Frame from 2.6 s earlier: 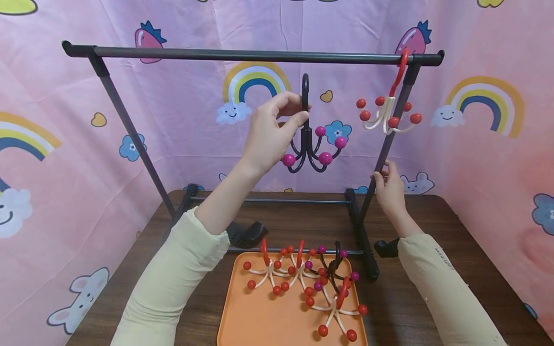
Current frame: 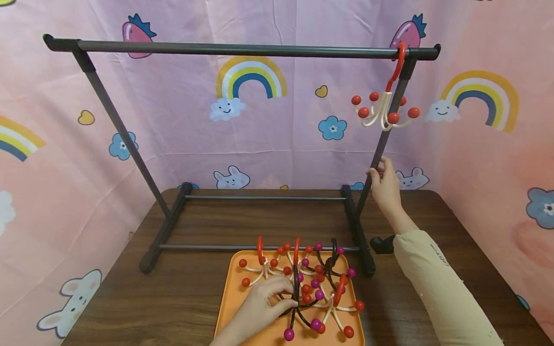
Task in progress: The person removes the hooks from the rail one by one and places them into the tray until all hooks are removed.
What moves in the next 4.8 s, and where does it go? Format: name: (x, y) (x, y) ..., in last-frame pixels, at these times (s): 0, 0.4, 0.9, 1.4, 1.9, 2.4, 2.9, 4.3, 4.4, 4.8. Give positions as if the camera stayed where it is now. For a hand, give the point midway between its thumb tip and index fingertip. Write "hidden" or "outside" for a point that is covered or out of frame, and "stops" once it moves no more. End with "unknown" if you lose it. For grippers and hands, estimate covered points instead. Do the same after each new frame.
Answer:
red and cream hook with red balls: (386, 95) (386, 95) (386, 95) (386, 95) (386, 95) (386, 95) (389, 95) (343, 102) (335, 109) (302, 144)
left hand: (288, 301) (286, 309) (282, 296) (290, 237) (322, 189) (361, 125) (391, 73) (341, 76) (330, 86) (292, 127)

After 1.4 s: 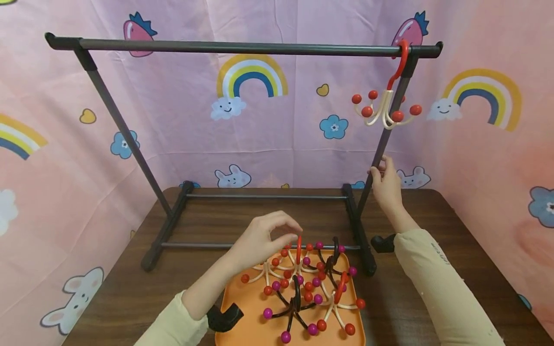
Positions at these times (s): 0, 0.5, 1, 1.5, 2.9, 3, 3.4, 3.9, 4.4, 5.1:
red and cream hook with red balls: (388, 93) (388, 93) (388, 93) (391, 94) (344, 100) (336, 108) (303, 143) (274, 194) (248, 240) (249, 298)
left hand: (291, 236) (323, 188) (362, 123) (392, 71) (343, 74) (332, 84) (293, 125) (265, 180) (238, 232) (235, 288)

